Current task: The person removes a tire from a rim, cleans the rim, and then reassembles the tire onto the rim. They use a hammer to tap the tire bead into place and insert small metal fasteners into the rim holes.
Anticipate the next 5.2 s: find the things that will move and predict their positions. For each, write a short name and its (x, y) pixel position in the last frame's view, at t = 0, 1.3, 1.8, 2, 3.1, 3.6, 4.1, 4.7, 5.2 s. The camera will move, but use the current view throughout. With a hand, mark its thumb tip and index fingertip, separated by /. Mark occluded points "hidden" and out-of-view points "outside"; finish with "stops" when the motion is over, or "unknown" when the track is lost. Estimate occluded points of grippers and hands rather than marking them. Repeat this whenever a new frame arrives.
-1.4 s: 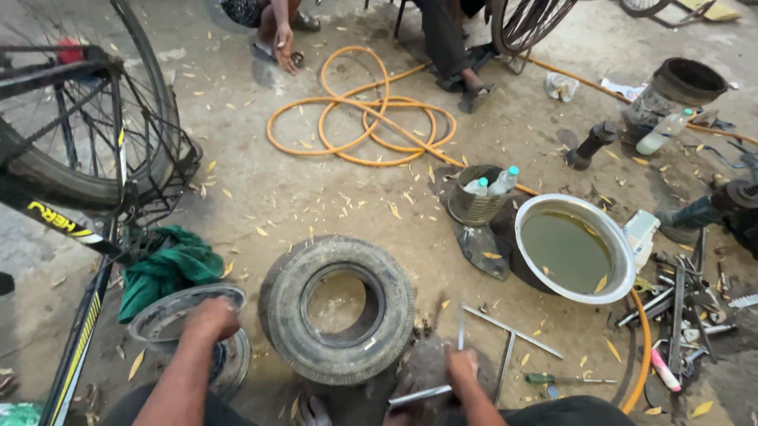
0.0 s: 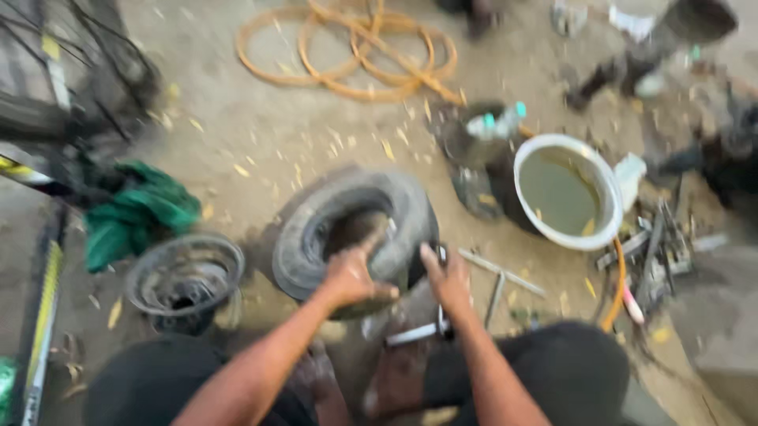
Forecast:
worn grey tire: (353, 240) (311, 184) outside outside outside outside outside outside hidden
black treaded tire: hidden hidden hidden hidden outside hidden hidden (327, 204) (349, 213)
left hand: (392, 299)/(376, 231) (218, 164)/(212, 150) (315, 311)/(314, 281) (322, 301)/(320, 270) (293, 304)/(298, 279) (329, 294)/(331, 264) (360, 268)/(356, 228) (322, 255)/(314, 246) (348, 275)/(348, 253)
right hand: (423, 256)/(435, 251) (389, 146)/(386, 148) (378, 315)/(382, 302) (433, 321)/(436, 304) outside unknown

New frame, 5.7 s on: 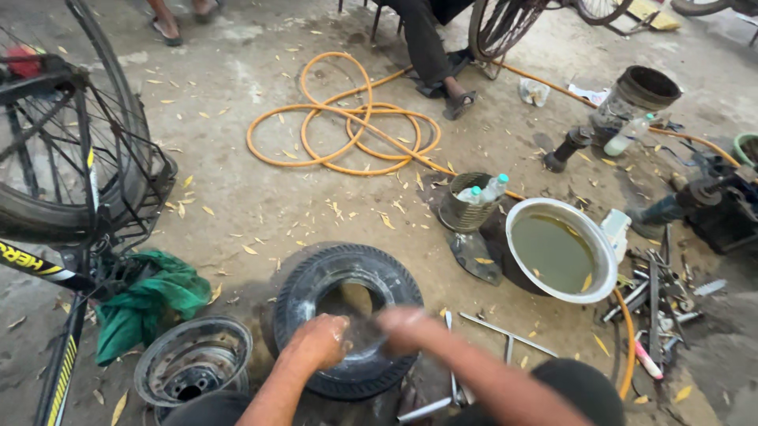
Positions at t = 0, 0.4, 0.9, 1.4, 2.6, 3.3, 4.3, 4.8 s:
left hand: (350, 349)/(343, 333) (339, 375)/(339, 365) (363, 352)/(358, 351) (348, 351)/(343, 348) (346, 351)/(338, 352) (347, 352)/(337, 351) (418, 375)/(418, 368) (345, 328)/(335, 321)
right hand: (384, 354)/(378, 334) (430, 299)/(425, 257) (420, 315)/(414, 276) (419, 297)/(413, 265) (425, 288)/(420, 260) (427, 288)/(424, 260) (427, 285)/(422, 256) (440, 285)/(431, 259)

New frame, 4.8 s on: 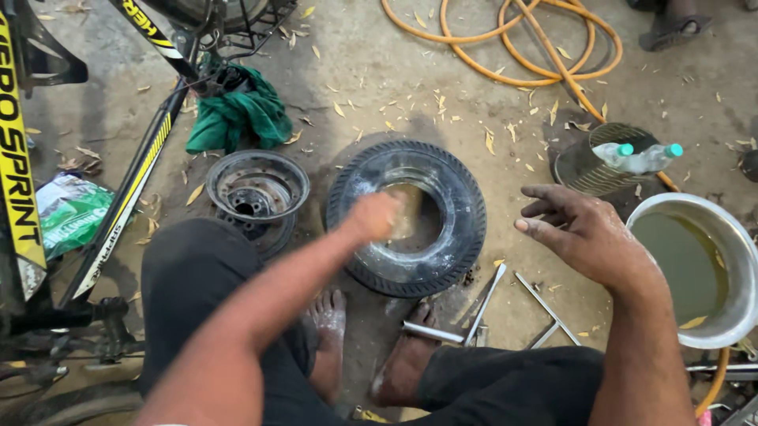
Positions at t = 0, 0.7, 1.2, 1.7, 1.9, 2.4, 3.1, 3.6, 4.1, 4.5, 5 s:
open ring-shaped rim half: (257, 186) (252, 166) (454, 207) (424, 251) (401, 248) (395, 228) (393, 243) (411, 221) (413, 222) (412, 217) (409, 212)
left hand: (397, 222)/(391, 211) (275, 157)/(276, 155) (430, 252)/(437, 229) (405, 232)/(423, 199) (402, 255)/(422, 219) (364, 205)/(379, 194) (362, 209)/(374, 205) (371, 191)/(375, 188) (376, 188)/(378, 186) (376, 198)/(377, 196) (375, 199)/(377, 193)
right hand: (520, 226)/(526, 193) (478, 216)/(493, 180) (507, 166)/(455, 176) (423, 258)/(448, 223) (417, 257)/(428, 228) (433, 275)/(452, 245) (420, 276)/(433, 274) (434, 256)/(437, 272) (433, 258)/(452, 263) (433, 259)/(446, 260) (421, 232)/(421, 221)

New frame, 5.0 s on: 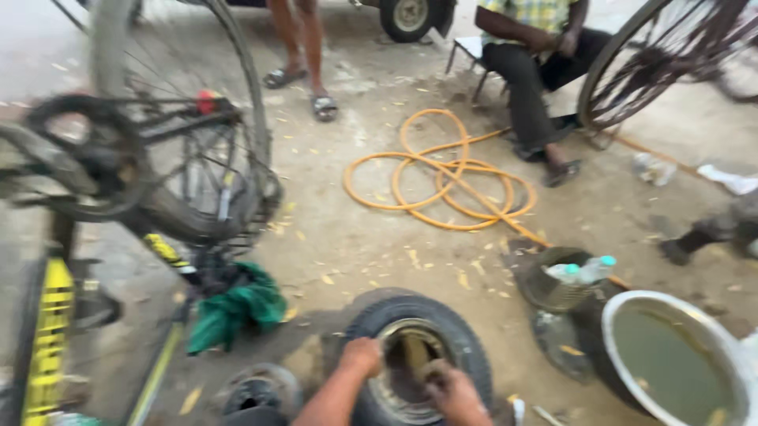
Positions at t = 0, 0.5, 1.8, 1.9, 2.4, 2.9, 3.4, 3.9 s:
steel-handled hammer: hidden hidden (566, 330) (545, 301) (465, 353) (491, 397) (496, 411) (519, 376)
left hand: (378, 363)/(377, 356) (425, 376)/(427, 357) (395, 311)/(383, 298) (394, 308)/(378, 292) (398, 309)/(381, 296) (403, 319)/(387, 305) (388, 317)/(375, 299) (397, 318)/(383, 303)
right hand: (430, 388)/(426, 376) outside (571, 356)/(553, 353) (532, 331)/(516, 329) (462, 380)/(459, 397) (480, 418)/outside (434, 402)/(441, 421) (474, 410)/outside

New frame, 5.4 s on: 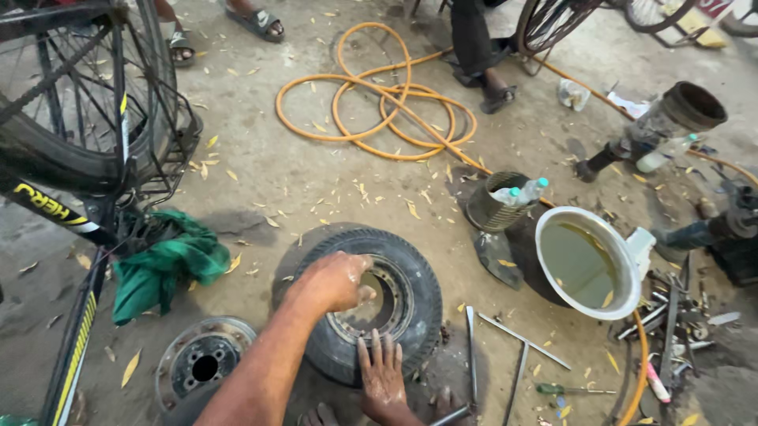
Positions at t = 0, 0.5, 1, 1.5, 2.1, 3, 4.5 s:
black treaded tire: (367, 305) (372, 297) (383, 239) (392, 243) (394, 252) (419, 250) (328, 321)
open ring-shaped rim half: (370, 301) (375, 286) hidden hidden hidden (399, 259) (331, 323)
rim half with bolt-hole hub: (205, 367) (205, 367) (205, 367) (214, 369) (221, 377) (330, 322) (327, 318)
left hand: (371, 296)/(367, 271) (370, 277)/(369, 255) (285, 297)/(271, 286) (231, 377)/(220, 366) (240, 373)/(222, 358) (348, 273)/(341, 269) (233, 301)/(222, 302)
right hand: (359, 389)/(363, 334) (364, 376)/(357, 305) (401, 230)/(421, 219) (407, 232)/(422, 231) (424, 245)/(443, 243) (456, 247)/(465, 247) (407, 290)/(393, 286)

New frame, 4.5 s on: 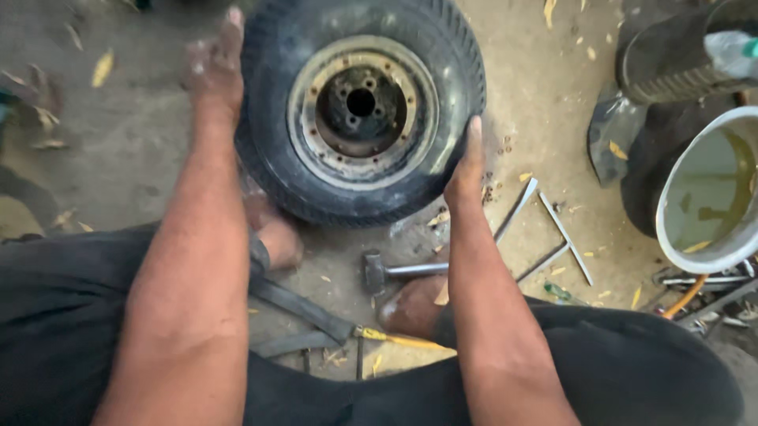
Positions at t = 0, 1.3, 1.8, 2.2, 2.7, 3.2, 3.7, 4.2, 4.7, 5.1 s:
black treaded tire: (360, 109) (362, 114) (356, 107) (348, 105) (343, 108) (344, 107) stops
open ring-shaped rim half: (362, 112) (362, 106) (360, 100) (353, 99) (346, 102) (349, 102) (356, 101) stops
handful of small metal nuts: (482, 191) (482, 191) (482, 191) (482, 191) (488, 196) (490, 199) (442, 139) (410, 140) (409, 141) (435, 142)
left hand: (236, 17)/(224, 13) (296, 70)/(244, 33) (302, 64)/(233, 34) (291, 70)/(225, 32) (276, 76)/(221, 39) (277, 72)/(221, 39) (457, 102)/(449, 120) (426, 121)/(417, 138) (428, 120)/(417, 138) (456, 124)/(443, 140)
right hand: (482, 116)/(462, 101) (466, 105)/(458, 117) (439, 108)/(479, 113) (467, 179)/(474, 182) (486, 200)/(502, 184) (490, 198)/(494, 191) (499, 150)/(501, 147) (464, 195)/(474, 190) (441, 200)/(446, 194) (480, 167)/(486, 160)

